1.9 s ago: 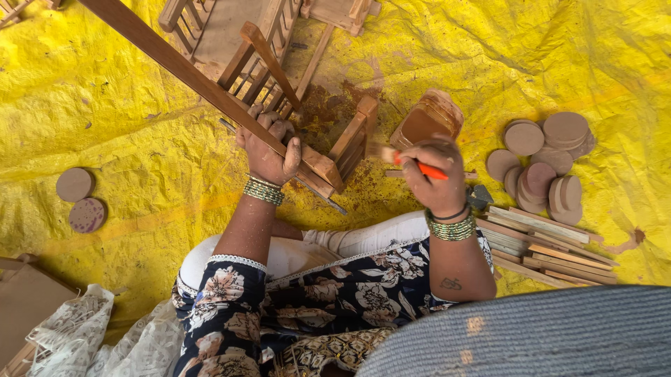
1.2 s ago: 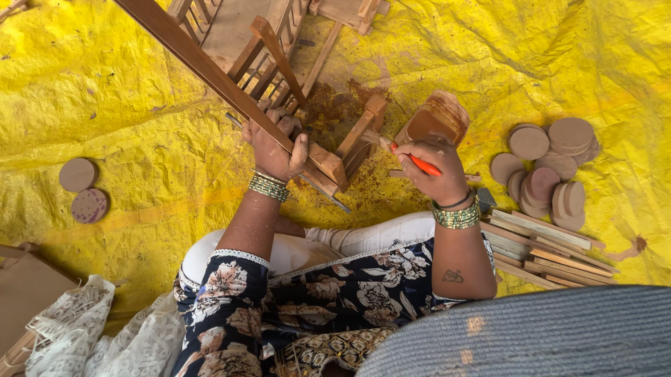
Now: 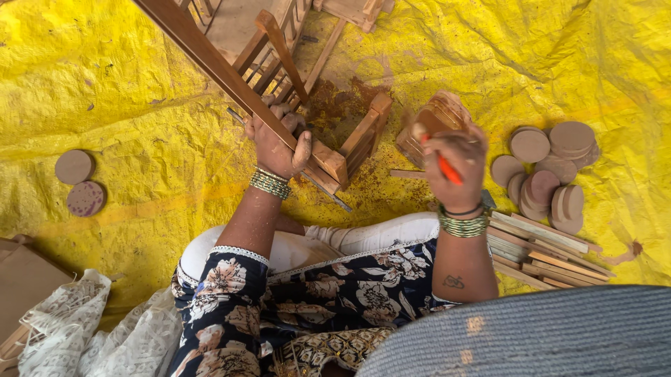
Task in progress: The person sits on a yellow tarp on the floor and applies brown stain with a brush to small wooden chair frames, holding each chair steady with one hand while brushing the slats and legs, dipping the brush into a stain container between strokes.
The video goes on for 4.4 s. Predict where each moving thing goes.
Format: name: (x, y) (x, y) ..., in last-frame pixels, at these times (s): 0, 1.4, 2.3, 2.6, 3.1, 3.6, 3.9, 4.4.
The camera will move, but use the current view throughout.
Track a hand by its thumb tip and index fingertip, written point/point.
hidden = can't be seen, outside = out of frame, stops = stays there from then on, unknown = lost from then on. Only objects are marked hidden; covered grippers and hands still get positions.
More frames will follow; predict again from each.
stained wooden chair frame with long legs: (297, 115) (298, 114) (300, 113) (307, 104) (269, 101) (245, 115) (262, 121) (277, 118)
orange-handled paintbrush: (435, 153) (398, 159) (402, 155) (431, 153) (415, 154) (410, 155) (403, 155) (402, 152)
left hand: (311, 134)/(301, 123) (310, 136)/(304, 126) (312, 134)/(305, 124) (314, 122)/(306, 112) (223, 109)/(229, 107) (204, 121)/(191, 104) (234, 117)/(233, 103) (255, 118)/(252, 112)
right hand: (430, 148)/(429, 149) (390, 162)/(391, 152) (394, 160)/(396, 153) (422, 152)/(424, 149) (409, 157)/(412, 154) (402, 156)/(405, 151) (395, 155)/(397, 151) (393, 154)/(395, 148)

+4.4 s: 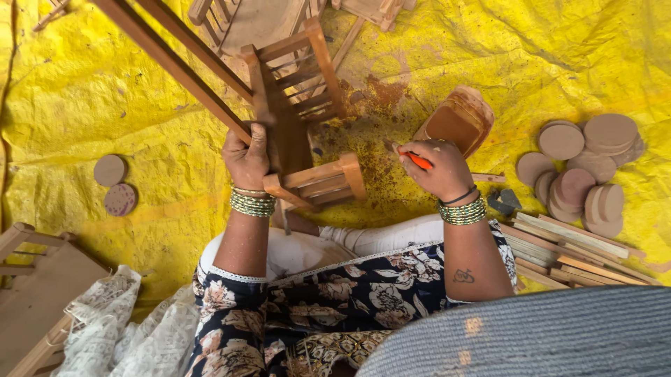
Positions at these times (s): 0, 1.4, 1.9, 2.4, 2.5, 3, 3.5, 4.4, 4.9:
stained wooden chair frame with long legs: (283, 124) (304, 128) stops
orange-handled paintbrush: (409, 155) (387, 162) (387, 151) (352, 167) (352, 174) (342, 176) (350, 174) (348, 169) (365, 168)
left hand: (261, 125)/(259, 118) (274, 168)/(264, 173) stops
right hand: (400, 157)/(402, 151) (397, 141)/(392, 156) (386, 140)/(387, 147) (353, 167)/(356, 167) (348, 174)/(347, 174) (338, 179)/(339, 175) (351, 167)/(349, 172) (359, 161)/(349, 170) (372, 159)/(369, 164)

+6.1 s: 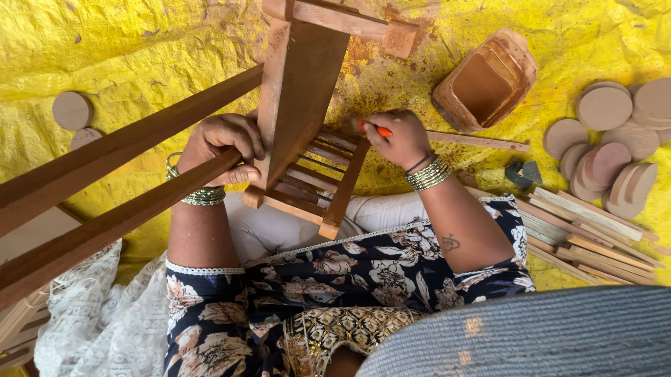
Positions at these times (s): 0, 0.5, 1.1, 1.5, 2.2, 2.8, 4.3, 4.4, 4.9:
stained wooden chair frame with long legs: (299, 103) (309, 81) (226, 62) (224, 57) (220, 58) (215, 55) (220, 49) (221, 50) (215, 55)
orange-handled paintbrush: (368, 127) (412, 127) (390, 106) (365, 131) (372, 119) (386, 120) (315, 159) (305, 162) (300, 175)
left hand: (258, 177)/(244, 166) (257, 129)/(255, 130) (115, 73)/(156, 91) (143, 67)/(162, 84) (148, 69)/(162, 84) (146, 69)/(160, 83) (171, 55)/(179, 62) (171, 53)/(180, 59) (163, 58)/(174, 70)
right hand: (367, 127)/(370, 128) (417, 119)/(419, 120) (412, 107)/(403, 104) (387, 140)/(379, 133) (389, 120)/(381, 116) (391, 116)/(392, 114) (307, 187)/(308, 181) (300, 191)/(303, 184) (314, 193)/(317, 194)

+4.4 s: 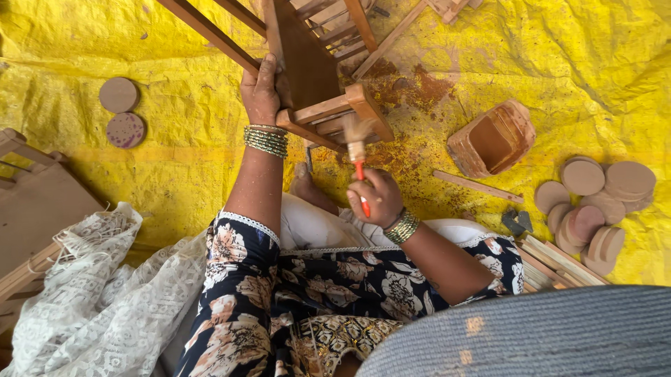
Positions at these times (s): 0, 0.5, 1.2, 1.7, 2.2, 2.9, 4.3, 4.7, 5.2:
orange-handled paintbrush: (359, 168) (353, 177) (371, 173) (337, 183) (337, 177) (348, 175) (357, 174) stops
left hand: (268, 58)/(272, 65) (259, 61)/(264, 73) (256, 62)/(261, 73) (259, 61)/(262, 72) (259, 62)/(263, 70) (306, 82)/(261, 45) (285, 81)/(255, 49) (286, 80)/(254, 46) (286, 78)/(252, 44)
right hand: (349, 191)/(352, 186) (366, 193)/(363, 197) (374, 195)/(370, 194) (340, 203)/(339, 204) (332, 204)/(331, 197) (358, 187)/(347, 186) (365, 187)/(359, 184) (366, 181)/(358, 179) (365, 181)/(358, 179)

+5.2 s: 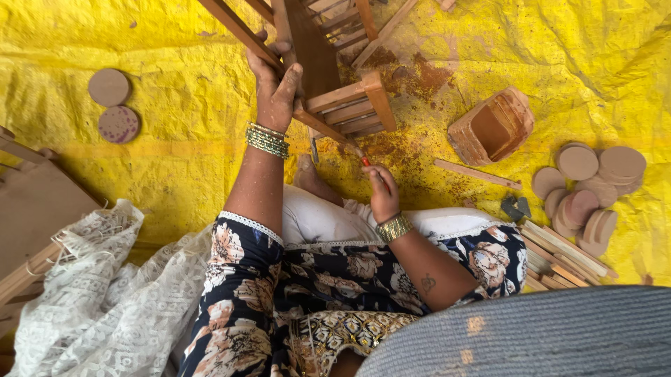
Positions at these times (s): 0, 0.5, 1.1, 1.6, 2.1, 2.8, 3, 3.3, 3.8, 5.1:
orange-handled paintbrush: (366, 162) (366, 161) (366, 167) (366, 161) (374, 169) (380, 156) (375, 159) (368, 166) (387, 153) (380, 157)
right hand: (373, 171)/(365, 170) (371, 169)/(363, 168) (370, 169)/(366, 169) (370, 172)/(363, 170) (370, 183)/(371, 174) (371, 167)/(376, 152) (369, 170)/(372, 158) (365, 173)/(366, 166) (381, 162)/(382, 151) (377, 177)/(379, 163)

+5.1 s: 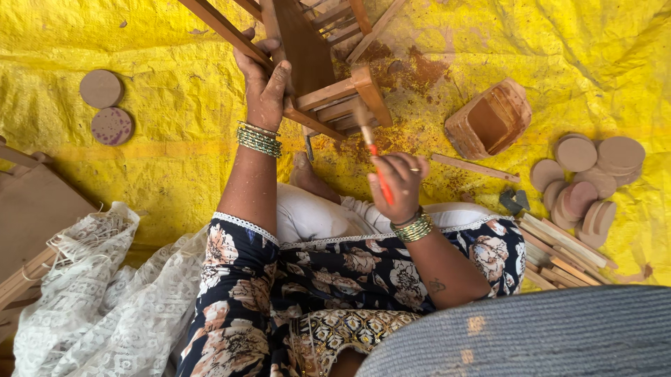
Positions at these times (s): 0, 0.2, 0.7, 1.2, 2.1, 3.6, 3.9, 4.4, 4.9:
stained wooden chair frame with long legs: (300, 52) (299, 52) (302, 52) (302, 50) (300, 54) (301, 52) (303, 52) (300, 53) (318, 54)
orange-handled paintbrush: (374, 154) (350, 173) (359, 164) (388, 157) (389, 159) (401, 146) (406, 137) (416, 134) (419, 129)
left hand: (285, 65)/(249, 31) (285, 64)/(248, 31) (284, 65)/(249, 31) (287, 64)/(250, 30) (285, 66)/(248, 31) (282, 67)/(247, 34) (283, 65)/(249, 34) (284, 71)/(241, 39) (289, 102)/(278, 47)
right hand: (371, 174)/(373, 160) (353, 191)/(352, 176) (362, 179)/(360, 167) (389, 172)/(391, 162) (386, 177)/(387, 167) (422, 157)/(409, 148) (424, 149)/(416, 140) (428, 147)/(422, 135) (434, 136)/(424, 129)

